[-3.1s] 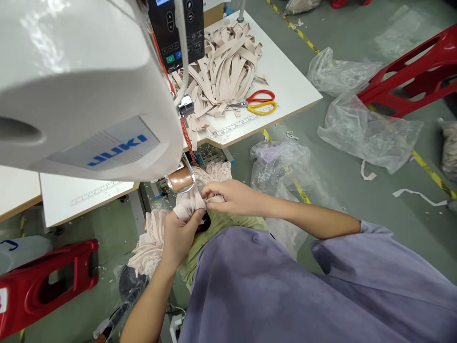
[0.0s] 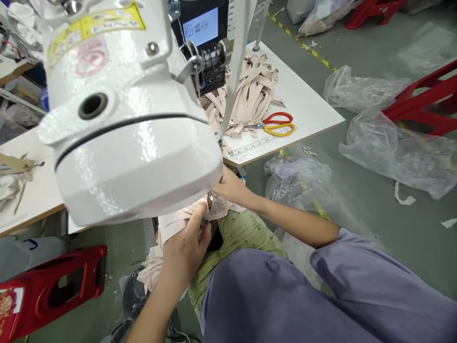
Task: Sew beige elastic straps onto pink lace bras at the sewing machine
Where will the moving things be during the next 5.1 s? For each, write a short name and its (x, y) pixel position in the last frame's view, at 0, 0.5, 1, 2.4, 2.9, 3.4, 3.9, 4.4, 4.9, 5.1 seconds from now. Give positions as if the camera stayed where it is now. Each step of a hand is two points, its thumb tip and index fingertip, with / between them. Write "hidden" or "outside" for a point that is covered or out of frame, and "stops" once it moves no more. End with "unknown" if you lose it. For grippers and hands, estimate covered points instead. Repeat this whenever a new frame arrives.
red and yellow handled scissors: (273, 125) (273, 125) (273, 125) (273, 125) (273, 125) (273, 125) (273, 125) (269, 127) (248, 236) (237, 234)
pink lace bra: (193, 212) (208, 210) (228, 204) (212, 222) (216, 224) (214, 224) (219, 215) (219, 220) (210, 223) (211, 221)
left hand: (204, 225)/(202, 203) (205, 217)/(193, 196) (206, 217)/(196, 196) (246, 249)/(217, 220) (226, 233)/(225, 233) (215, 228)/(219, 236) (214, 221)/(212, 235) (213, 226)/(214, 235) (204, 226)/(207, 236) (204, 227)/(209, 237)

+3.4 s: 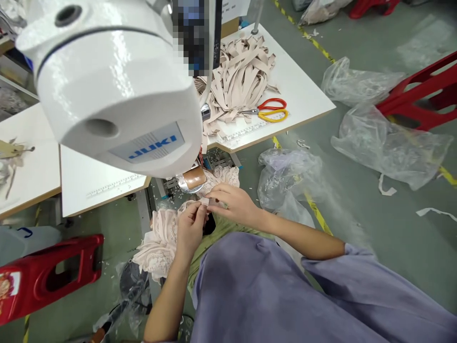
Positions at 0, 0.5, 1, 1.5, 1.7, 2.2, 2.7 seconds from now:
red and yellow handled scissors: (267, 111) (267, 111) (261, 112) (236, 213) (226, 211) (230, 216) (222, 214)
left hand: (205, 205)/(209, 214) (204, 200)/(202, 214) (202, 202)/(203, 212) (194, 204)/(198, 213) (195, 205)/(199, 215) (190, 207)/(193, 217) (190, 208)/(194, 218)
right hand: (208, 208)/(206, 198) (226, 180)/(217, 178) (267, 114)/(259, 108) (242, 224)/(232, 210) (229, 216)/(221, 206) (232, 225)/(223, 210) (223, 219)/(215, 211)

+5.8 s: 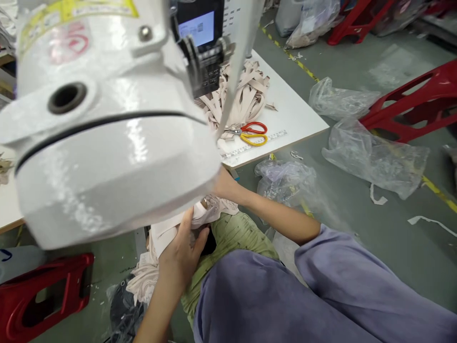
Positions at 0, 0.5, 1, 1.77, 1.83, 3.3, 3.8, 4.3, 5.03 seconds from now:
pink lace bra: (193, 216) (190, 212) (187, 210) (202, 222) (215, 220) (210, 231) (229, 236) (228, 197) (216, 196)
pink lace bra: (146, 276) (146, 276) (146, 276) (146, 276) (146, 276) (146, 276) (146, 276) (146, 276) (190, 299)
left hand: (200, 228)/(188, 204) (200, 230)/(186, 206) (207, 226)/(193, 203) (251, 260)/(218, 225) (261, 270)/(229, 230) (220, 256)/(231, 263) (223, 237)/(212, 223) (203, 230)/(202, 217) (190, 290)/(192, 303)
right hand: (189, 176)/(188, 175) (204, 174)/(203, 175) (213, 186)/(211, 187) (226, 218)/(226, 220) (235, 220)/(235, 226) (247, 249)/(241, 251) unknown

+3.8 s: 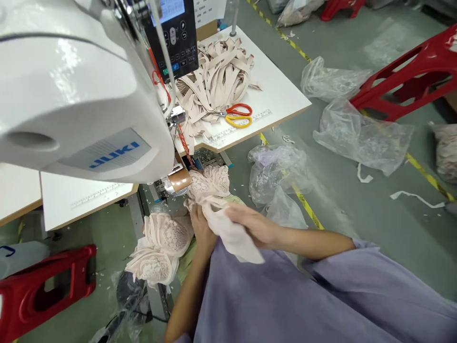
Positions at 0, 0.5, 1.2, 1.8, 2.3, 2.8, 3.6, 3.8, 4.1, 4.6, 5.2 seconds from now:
pink lace bra: (220, 217) (215, 185) (210, 173) stops
pink lace bra: (159, 248) (159, 248) (176, 263) (227, 213) (225, 216) (226, 220) (222, 216) (218, 196) (194, 191) (194, 202) (189, 206)
beige elastic strap: hidden hidden hidden hidden hidden (204, 104) (213, 109) (213, 105) (219, 125) (186, 170) (179, 183)
left hand: (211, 216)/(201, 204) (194, 212)/(191, 199) (178, 259)/(181, 271) (211, 200)/(210, 213) (202, 201)/(198, 194) (205, 203)/(204, 199) (204, 202)/(210, 194) (207, 194)/(214, 177) (176, 189)/(175, 179) (178, 195)/(174, 180) (184, 195)/(190, 188)

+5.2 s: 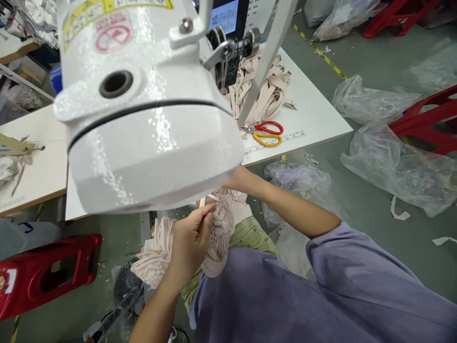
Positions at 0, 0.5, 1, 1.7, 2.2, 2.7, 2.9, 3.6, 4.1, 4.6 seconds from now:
pink lace bra: (218, 232) (216, 227) (217, 229) (218, 215) (213, 213) (212, 213) (216, 207) (218, 206) (227, 206) (214, 208)
left hand: (210, 214)/(215, 206) (205, 204)/(209, 197) (202, 204)/(206, 194) (204, 207)/(209, 198) (190, 209)/(193, 203) (188, 208)/(184, 203) (207, 215)/(197, 205) (220, 215)/(211, 194) (220, 213)/(215, 192) (189, 211)/(180, 198)

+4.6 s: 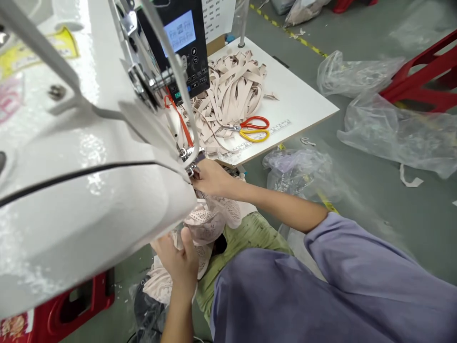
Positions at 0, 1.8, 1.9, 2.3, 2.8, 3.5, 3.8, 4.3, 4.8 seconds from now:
pink lace bra: (209, 219) (261, 249) (249, 240) (221, 228) (226, 256) (222, 278) (214, 283) (217, 282) (218, 272)
beige elastic strap: hidden (290, 189) (279, 194) (227, 215) (213, 242) (205, 259) (201, 255) (200, 254) (202, 249)
left hand: (184, 227)/(173, 215) (232, 269)/(234, 278) (208, 259)/(211, 262) (187, 232)/(190, 229) (211, 247)/(214, 251) (200, 264)/(208, 263) (197, 269)/(206, 265) (195, 250)/(200, 244) (198, 248)/(203, 249)
right hand: (187, 178)/(184, 177) (305, 148)/(323, 151) unknown

